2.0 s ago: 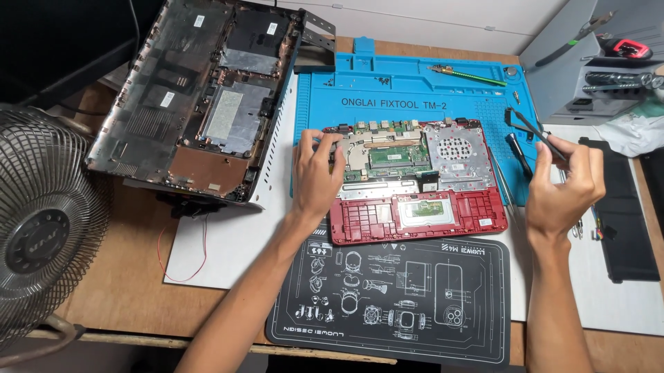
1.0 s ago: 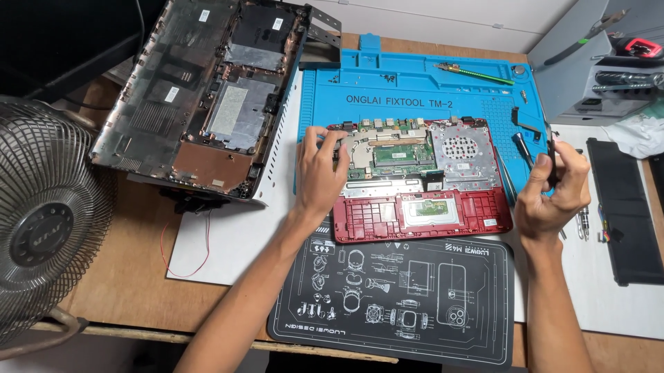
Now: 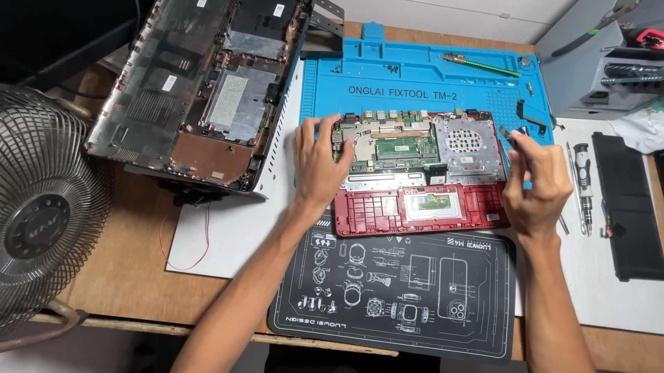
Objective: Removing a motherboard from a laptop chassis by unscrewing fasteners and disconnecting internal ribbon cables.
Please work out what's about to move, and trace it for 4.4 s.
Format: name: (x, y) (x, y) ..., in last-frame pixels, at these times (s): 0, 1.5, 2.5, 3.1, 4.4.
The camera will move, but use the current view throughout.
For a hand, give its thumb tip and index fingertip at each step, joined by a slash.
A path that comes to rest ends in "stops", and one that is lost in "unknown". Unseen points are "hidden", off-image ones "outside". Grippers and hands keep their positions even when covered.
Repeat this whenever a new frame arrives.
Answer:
black pry tool: (514, 143) (364, 126) (365, 124) (363, 129) hidden
right hand: (516, 149)/(515, 136) (379, 125)/(368, 129) (385, 130)/(377, 139) (382, 134)/(370, 142) (381, 127)/(358, 127)

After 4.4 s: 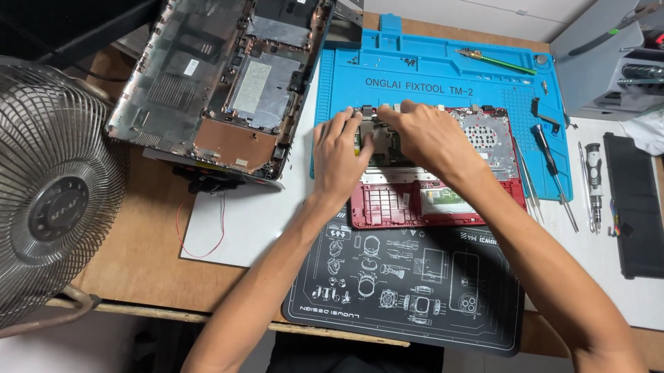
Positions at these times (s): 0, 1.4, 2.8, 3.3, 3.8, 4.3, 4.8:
black pry tool: hidden (383, 120) (373, 201) stops
red laptop chassis: (432, 173) (434, 171) (444, 169) (448, 171) (445, 170) (443, 168) (440, 167)
left hand: (369, 135)/(361, 117) (367, 133)/(361, 125) (366, 120)/(366, 100) (374, 106)/(373, 110) (377, 103)/(373, 106) (375, 103)/(373, 102) (377, 100)/(376, 99)
right hand: (401, 119)/(377, 118) (395, 129)/(387, 126) (394, 206)/(382, 200) stops

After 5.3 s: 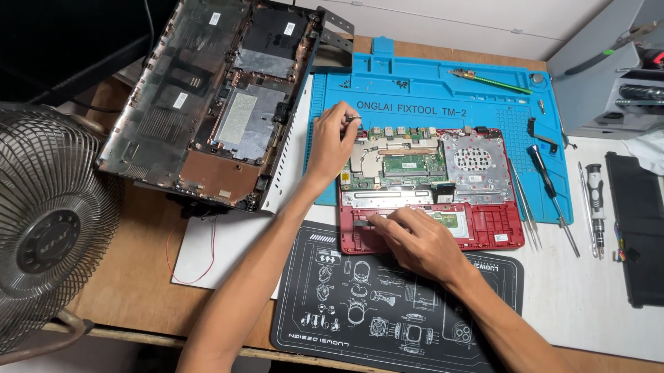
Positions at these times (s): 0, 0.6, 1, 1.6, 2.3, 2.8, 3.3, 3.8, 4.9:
black pry tool: (365, 223) (365, 223) (421, 188) (458, 178) (470, 179) (481, 125) (468, 126) (470, 127) (452, 123)
left hand: (358, 120)/(357, 122) (354, 118)/(361, 113) (352, 119)/(358, 113) stops
right hand: (386, 229)/(373, 222) (385, 229)/(372, 222) (434, 198)/(420, 183) (457, 180)/(453, 176) (468, 185)/(463, 178) (465, 138)/(464, 126) (474, 135)/(464, 125) (457, 133)/(459, 123) (457, 137)/(463, 131)

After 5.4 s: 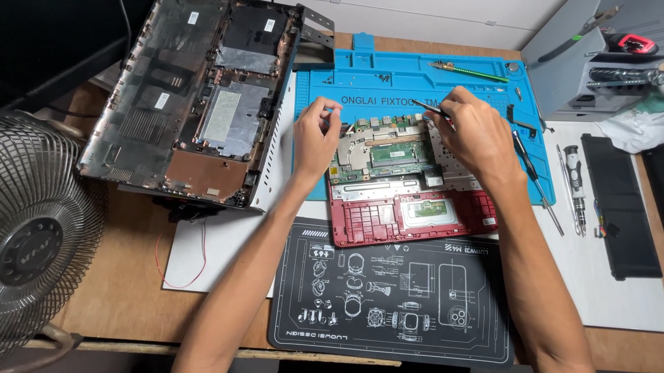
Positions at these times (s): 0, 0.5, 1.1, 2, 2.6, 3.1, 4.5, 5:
black pry tool: (433, 110) (445, 101) (460, 105) (473, 104) (474, 100) hidden hidden (450, 175)
green laptop motherboard: (382, 148) (389, 141) (393, 148) (388, 148) (383, 140) (375, 117) stops
left hand: (335, 112)/(341, 112) (344, 104)/(350, 117) (351, 123)/(360, 124) (358, 127)/(355, 139) (347, 114)/(350, 129) (327, 100)/(320, 128) (322, 104)/(320, 132) (329, 102)/(325, 129)
right hand: (437, 118)/(439, 120) (445, 110)/(443, 110) (453, 111)/(455, 118) (458, 111)/(454, 120) (461, 105)/(452, 113) (480, 101)/(476, 115) (372, 162)/(373, 170) (242, 194)/(256, 199)

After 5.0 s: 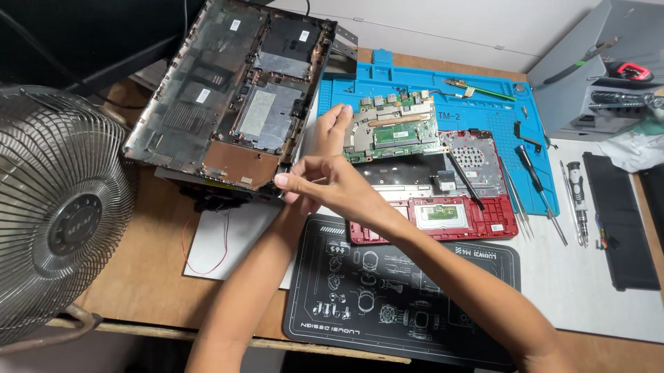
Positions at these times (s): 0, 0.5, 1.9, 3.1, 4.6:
green laptop motherboard: (392, 127) (397, 127) (380, 112) (400, 109) (460, 166)
black laptop bottom cover: (230, 97) (265, 125) (437, 226) (427, 220) (441, 218)
left hand: (353, 107)/(347, 132) (354, 112)/(359, 126) (332, 103)/(329, 128) (342, 96)/(346, 121) (443, 168)/(442, 166)
right hand: (276, 182)/(285, 190) (344, 189)/(346, 200) (527, 155)/(514, 185) (498, 149)/(509, 151) (459, 218)/(508, 156)

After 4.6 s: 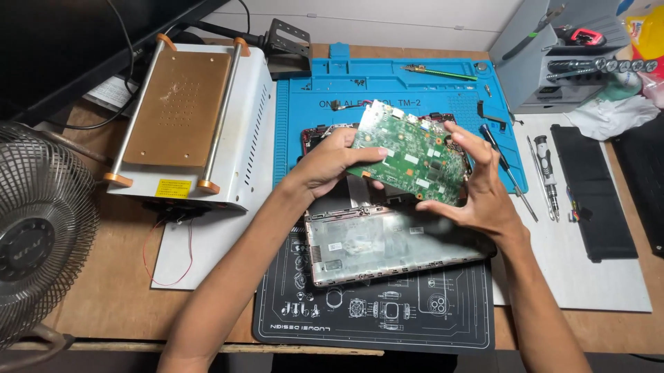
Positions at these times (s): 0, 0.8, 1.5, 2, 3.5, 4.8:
green laptop motherboard: (409, 153) (389, 127) (384, 121) (407, 141) (410, 152) (411, 147)
black laptop bottom cover: (396, 207) (393, 203) (398, 202) (386, 199) (368, 192) (374, 180)
left hand: (389, 157)/(392, 155) (370, 124)/(356, 125) (359, 116)/(341, 117) (372, 118)/(372, 132) (380, 146)/(385, 160) (366, 131)/(366, 127)
right hand: (416, 206)/(453, 138) (457, 161)/(465, 152) (477, 146)/(466, 157) (472, 155)/(459, 141) (477, 159)/(466, 146) (475, 153)/(463, 139)

